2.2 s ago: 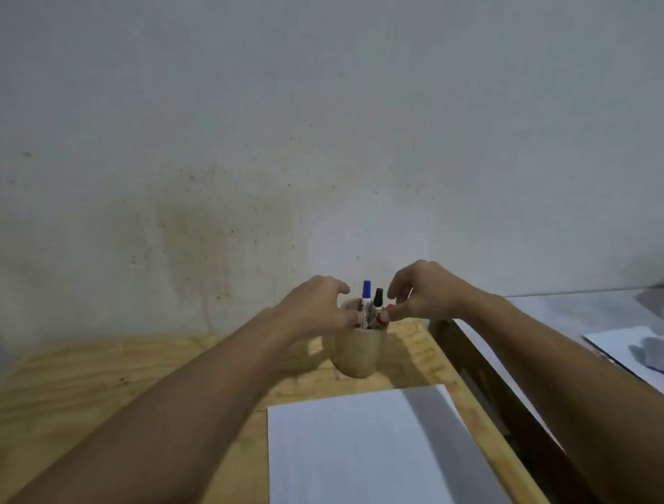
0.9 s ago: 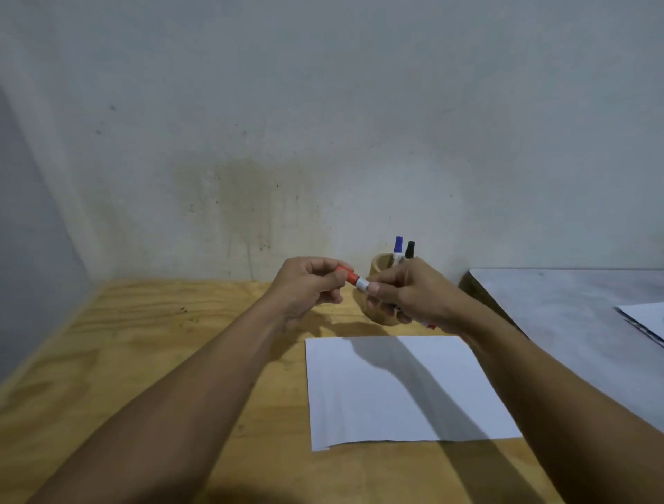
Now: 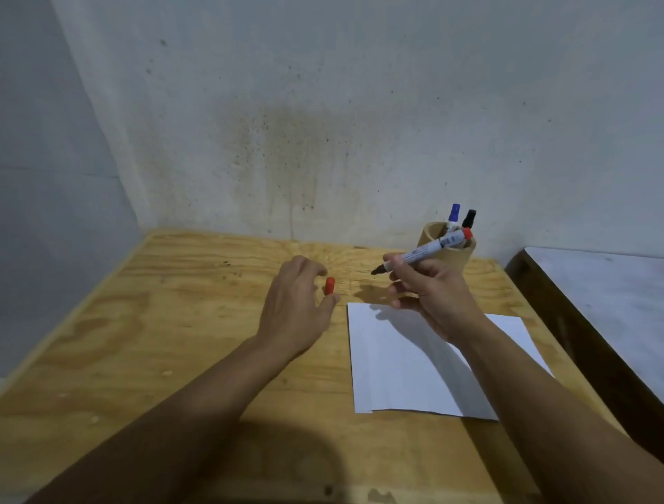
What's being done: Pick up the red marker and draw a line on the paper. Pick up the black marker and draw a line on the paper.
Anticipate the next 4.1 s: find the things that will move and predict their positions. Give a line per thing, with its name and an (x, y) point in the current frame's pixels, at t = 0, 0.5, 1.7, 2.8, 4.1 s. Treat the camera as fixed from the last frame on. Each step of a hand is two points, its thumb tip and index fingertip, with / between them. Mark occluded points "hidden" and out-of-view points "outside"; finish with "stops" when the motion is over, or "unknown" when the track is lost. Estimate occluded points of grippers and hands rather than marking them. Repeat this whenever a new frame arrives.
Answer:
red marker: (425, 251) (397, 283) (409, 277) (444, 253) (458, 236)
red marker cap: (329, 285) (329, 287) (329, 286) (389, 260) (468, 226)
left hand: (338, 296)/(328, 275) (367, 342)/(356, 309) (348, 309)/(335, 289) (383, 266)/(386, 266) (395, 256)/(425, 231)
right hand: (392, 259)/(383, 267) (364, 300)/(369, 296) (370, 286)/(379, 283) (422, 251)/(420, 256) (453, 238)/(442, 236)

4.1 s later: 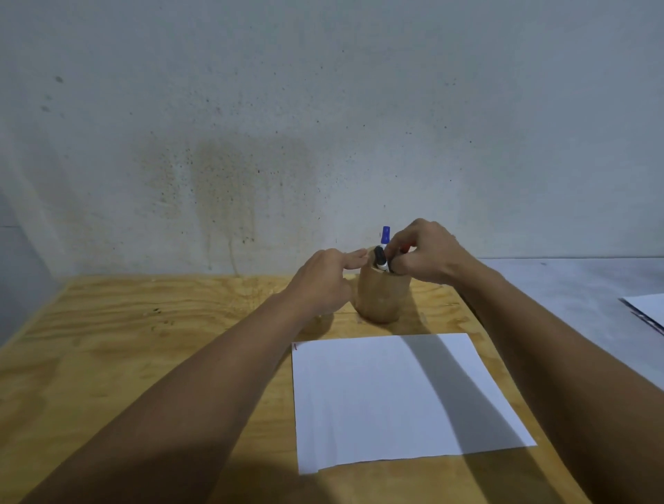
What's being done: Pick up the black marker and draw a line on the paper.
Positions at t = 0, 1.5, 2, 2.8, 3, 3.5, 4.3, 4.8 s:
black marker: (381, 261) (350, 329) (352, 293) (337, 325) (336, 326) (337, 327) (364, 283) (382, 277)
black marker cap: (380, 255) (262, 290) (257, 325) (257, 327) (257, 327) (257, 327) (303, 294) (328, 285)
left hand: (337, 286)/(365, 257) (269, 278)/(267, 274) (276, 330)/(262, 298) (303, 376)/(297, 353) (303, 377)/(297, 355) (304, 379)/(297, 354) (296, 302)/(299, 290) (326, 290)/(323, 278)
right hand: (391, 263)/(382, 261) (338, 287)/(328, 280) (324, 301)/(317, 310) (309, 338)/(312, 336) (308, 340)/(311, 337) (310, 345)/(313, 342) (344, 279)/(350, 278) (359, 271)/(358, 278)

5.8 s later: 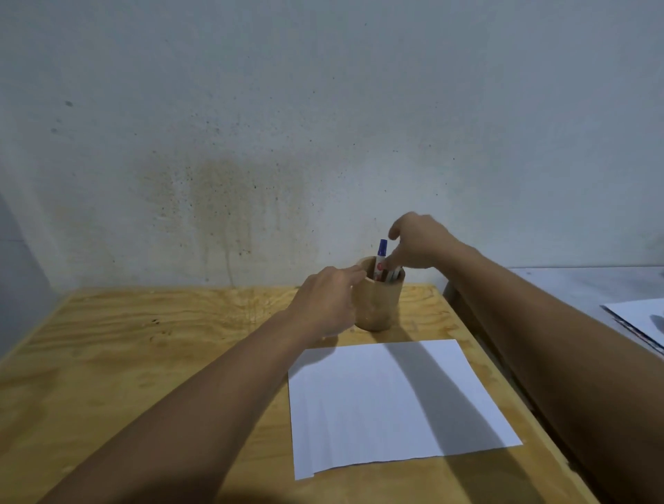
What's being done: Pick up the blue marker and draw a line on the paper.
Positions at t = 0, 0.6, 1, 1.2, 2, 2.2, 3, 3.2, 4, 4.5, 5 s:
blue marker: (380, 261) (376, 240) (395, 233) (378, 274) (372, 283) (351, 289) (340, 330) (339, 332) (339, 333) (340, 334) (351, 322)
blue marker cap: (382, 247) (382, 214) (363, 204) (338, 245) (266, 324) (266, 326) (265, 331) (265, 331) (265, 331) (265, 331) (268, 326)
left hand: (350, 301)/(368, 270) (341, 305)/(366, 263) (348, 246)/(344, 224) (335, 254)/(344, 239) (277, 329)/(270, 329) (274, 333)/(261, 314) (300, 383)/(291, 347) (299, 385)/(291, 349) (301, 386)/(291, 349) (300, 386)/(290, 349) (271, 333)/(275, 314)
right hand: (383, 264)/(396, 242) (373, 226)/(382, 225) (379, 214)/(372, 213) (365, 261)/(353, 264) (340, 297)/(331, 286) (325, 305)/(324, 315) (310, 349)/(312, 346) (307, 353)/(310, 349) (308, 353)/(309, 349) (309, 355)/(311, 355) (317, 332)/(322, 323)

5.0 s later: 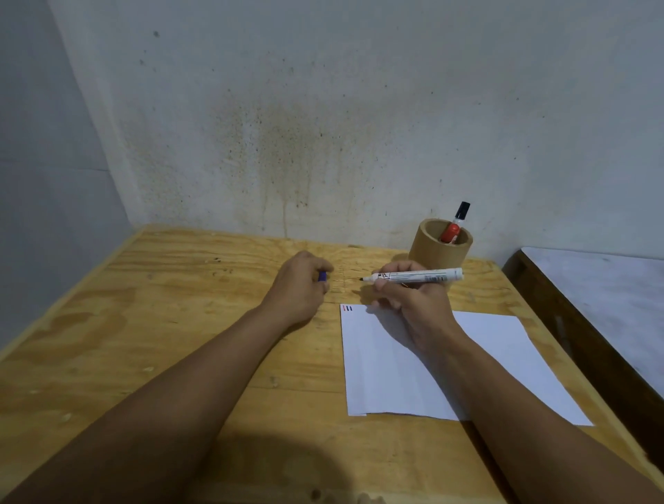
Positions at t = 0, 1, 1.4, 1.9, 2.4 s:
blue marker: (413, 276) (479, 225) (529, 186) (480, 213) (463, 229)
blue marker cap: (323, 275) (415, 247) (493, 237) (510, 187) (474, 215)
left hand: (326, 282)/(331, 265) (408, 256)/(409, 246) (440, 248)/(432, 234) (412, 260)/(434, 232) (404, 264)/(434, 230)
right hand: (375, 283)/(381, 276) (441, 239)/(448, 228) (506, 206)/(495, 195) (493, 191)/(484, 190) (455, 220)/(472, 213)

